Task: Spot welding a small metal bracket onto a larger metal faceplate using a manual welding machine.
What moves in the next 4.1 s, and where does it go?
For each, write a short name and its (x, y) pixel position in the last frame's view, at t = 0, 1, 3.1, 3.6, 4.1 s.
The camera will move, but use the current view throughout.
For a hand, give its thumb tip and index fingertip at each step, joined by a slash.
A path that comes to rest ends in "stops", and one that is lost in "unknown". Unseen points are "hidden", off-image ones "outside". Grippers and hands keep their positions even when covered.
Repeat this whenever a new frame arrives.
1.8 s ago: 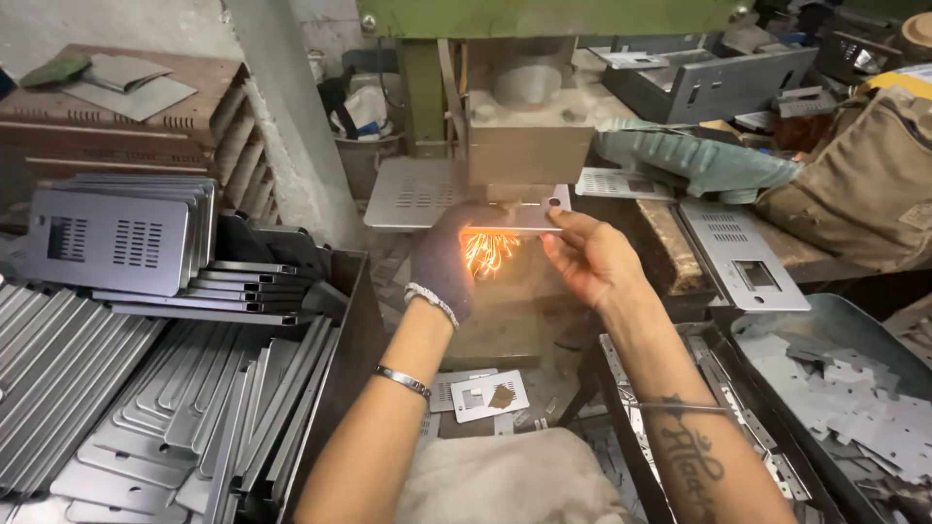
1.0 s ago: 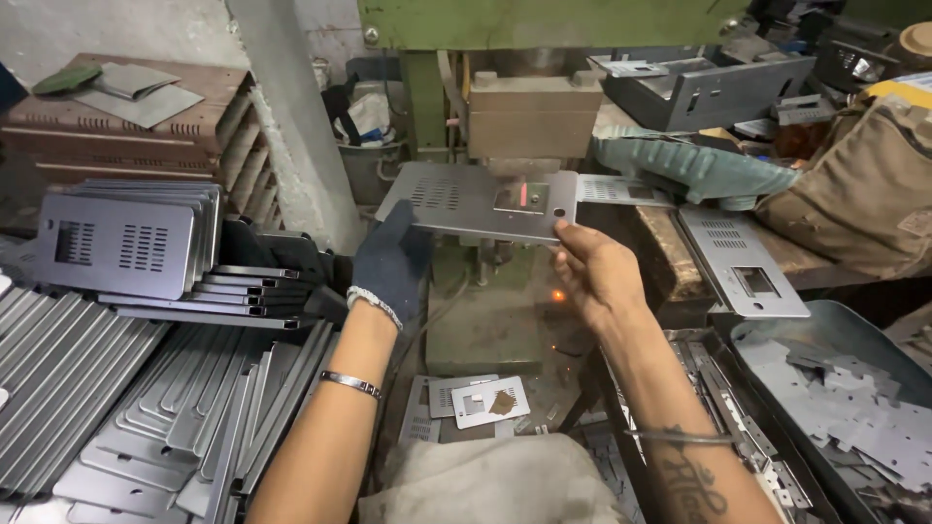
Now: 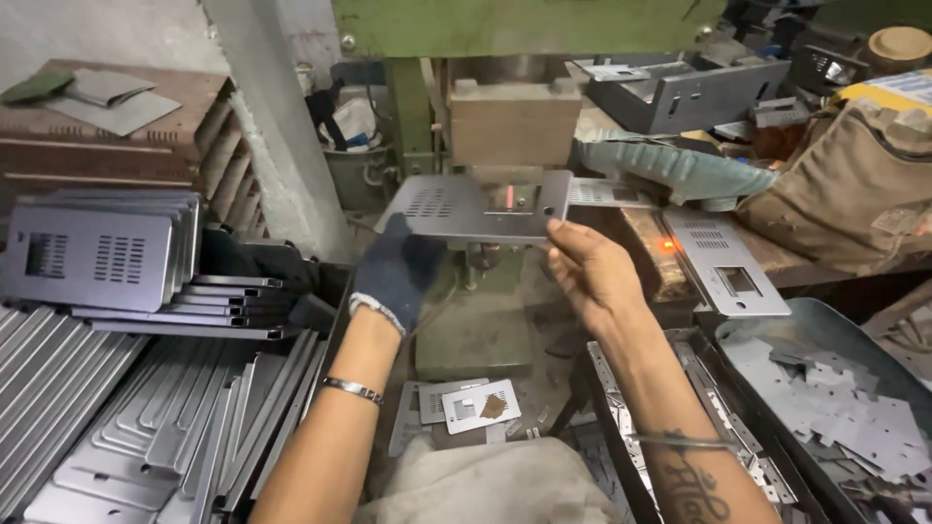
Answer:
vented metal faceplate: (475, 207) (444, 204) hidden (579, 413) (559, 335)
small square metal plate: hidden hidden (846, 371) (679, 317) (557, 360)
left hand: (398, 219)/(415, 209) (382, 209)/(389, 196) unknown
right hand: (557, 225)/(554, 225) (553, 268)/(542, 272) (849, 390)/(844, 393) (714, 347)/(711, 329) (594, 382)/(604, 351)

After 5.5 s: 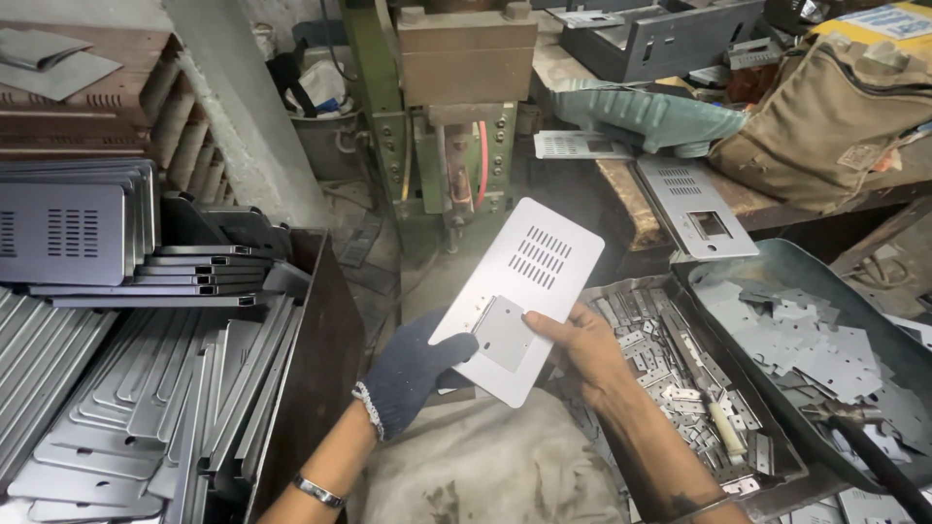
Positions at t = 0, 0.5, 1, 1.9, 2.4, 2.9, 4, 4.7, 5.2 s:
vented metal faceplate: (517, 300) (517, 298) (514, 300) (521, 288) (520, 283) (492, 179) (481, 162) (484, 169) (488, 163)
small square metal plate: (504, 333) (506, 332) (502, 332) (509, 321) (508, 318) (489, 196) (480, 178) (486, 183) (490, 174)
left hand: (468, 338)/(481, 325) (471, 339)/(481, 324) (466, 337)/(479, 319) (473, 331)/(481, 317) (471, 326)/(483, 314) (450, 205)/(461, 206) (433, 194)/(440, 187) (437, 193)/(443, 192) (437, 188)/(444, 184)
right hand: (533, 317)/(531, 304) (535, 317)/(532, 302) (532, 315)/(530, 302) (538, 304)/(532, 291) (534, 303)/(531, 289) (514, 174)/(507, 168) (510, 152)/(510, 155) (513, 157)/(507, 155) (511, 145)/(503, 146)

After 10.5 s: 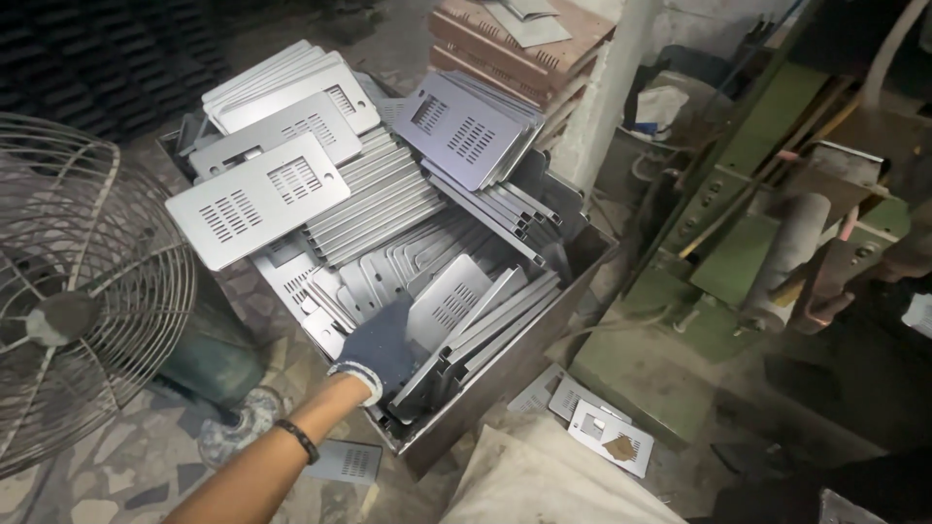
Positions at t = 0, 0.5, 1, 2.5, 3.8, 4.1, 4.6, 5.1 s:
vented metal faceplate: (446, 306) (407, 244) (561, 258) (795, 389) (794, 364) (799, 360) (832, 290) (847, 266)
vented metal faceplate with flange: hidden (430, 292) (405, 309) stops
small metal hinge bracket: hidden hidden hidden (799, 459) (822, 431) (827, 420) (870, 333) (890, 302)
left hand: (412, 339)/(404, 291) (385, 264)/(372, 237) (531, 286)/(552, 254) (754, 440)/(771, 421) (768, 395)/(784, 380) (770, 384)/(784, 377) (808, 299)/(806, 297) (835, 268)/(836, 281)

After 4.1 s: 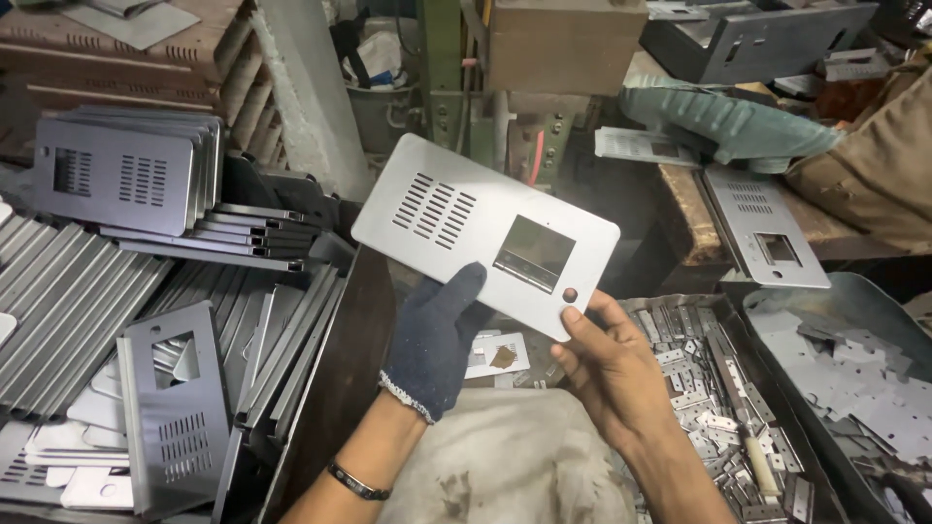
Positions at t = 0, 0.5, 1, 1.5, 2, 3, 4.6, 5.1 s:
vented metal faceplate: (486, 237) (482, 166) (496, 137) (493, 139) (519, 151) (520, 148) hidden hidden
small metal hinge bracket: (526, 271) (522, 185) (534, 150) (538, 158) (542, 165) (546, 167) hidden hidden
left hand: (470, 272)/(485, 257) (469, 184)/(475, 181) (490, 143)/(498, 153) (453, 133)/(474, 129) (457, 136)/(462, 152) (468, 126)/(473, 122) unknown
right hand: (572, 313)/(568, 298) (569, 216)/(567, 211) (574, 169)/(575, 169) (577, 172)/(574, 171) (576, 196)/(580, 204) (567, 214)/(577, 218) (809, 384)/(856, 369) (802, 387)/(862, 368)

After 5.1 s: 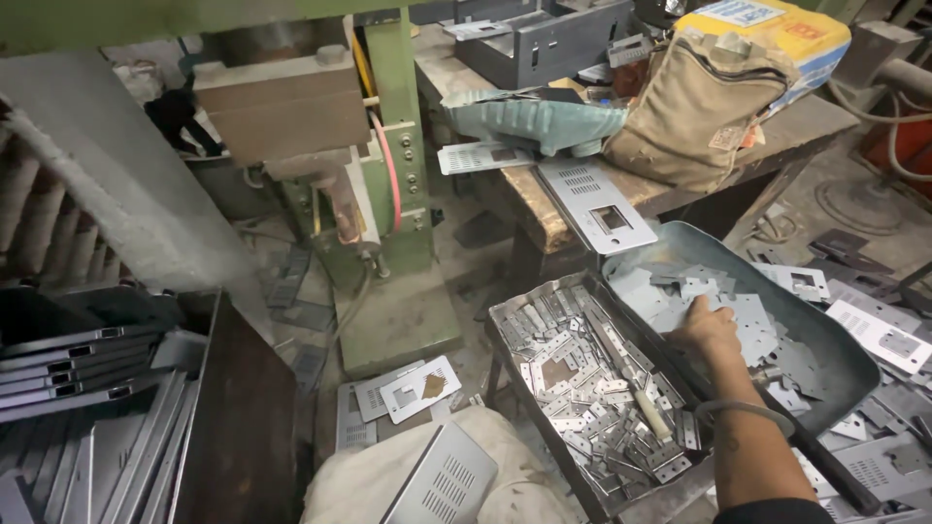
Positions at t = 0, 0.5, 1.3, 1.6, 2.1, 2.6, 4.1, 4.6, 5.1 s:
vented metal faceplate: hidden hidden (410, 363) (424, 362) (424, 354) (420, 349) (407, 260) (346, 215) (340, 231)
small square metal plate: hidden (660, 299) (405, 410) (418, 416) (419, 402) (416, 397) (406, 296) (351, 232) (350, 232)
right hand: (660, 335)/(698, 304) (656, 308)/(674, 312) (457, 387)/(465, 358) (452, 395)/(446, 371) (455, 380)/(448, 366) (453, 372)/(445, 360) (450, 273)/(438, 263) (389, 202)/(385, 201) (385, 205)/(377, 203)

